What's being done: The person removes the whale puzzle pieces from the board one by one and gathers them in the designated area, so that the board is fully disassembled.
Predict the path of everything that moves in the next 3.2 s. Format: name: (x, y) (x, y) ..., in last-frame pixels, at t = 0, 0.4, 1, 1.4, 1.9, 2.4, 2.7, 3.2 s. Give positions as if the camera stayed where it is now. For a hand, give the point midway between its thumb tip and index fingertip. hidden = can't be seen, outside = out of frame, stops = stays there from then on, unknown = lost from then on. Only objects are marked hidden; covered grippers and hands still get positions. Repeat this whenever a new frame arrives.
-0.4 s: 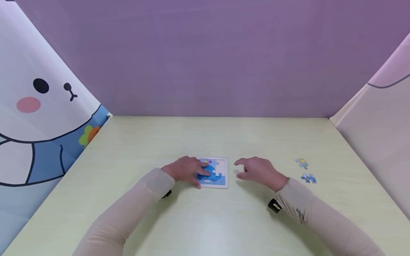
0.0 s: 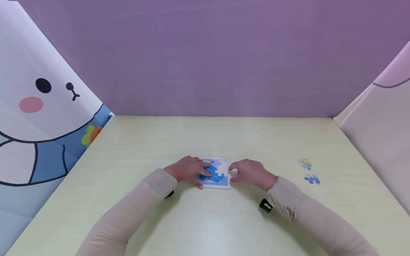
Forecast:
light blue corner puzzle piece: (223, 181) (223, 181) (221, 181) (222, 180) (222, 180) (223, 181) (228, 181) (257, 179)
right hand: (229, 177) (224, 179) (222, 180) (223, 178) (224, 176) (224, 177) (229, 176) (258, 176)

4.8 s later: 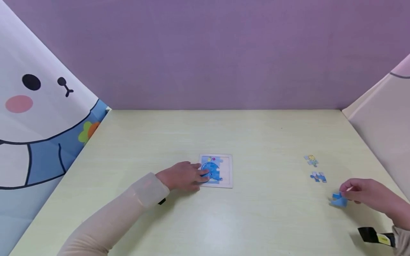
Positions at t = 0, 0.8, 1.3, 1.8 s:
right hand: (340, 192) (333, 192) (329, 190) unknown

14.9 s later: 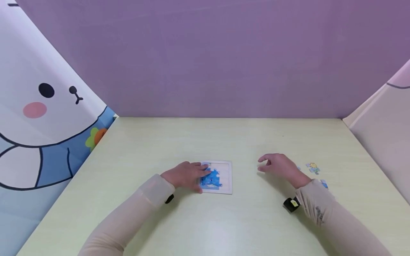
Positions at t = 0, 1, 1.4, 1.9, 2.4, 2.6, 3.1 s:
right hand: (257, 166) (218, 174) (212, 176) stops

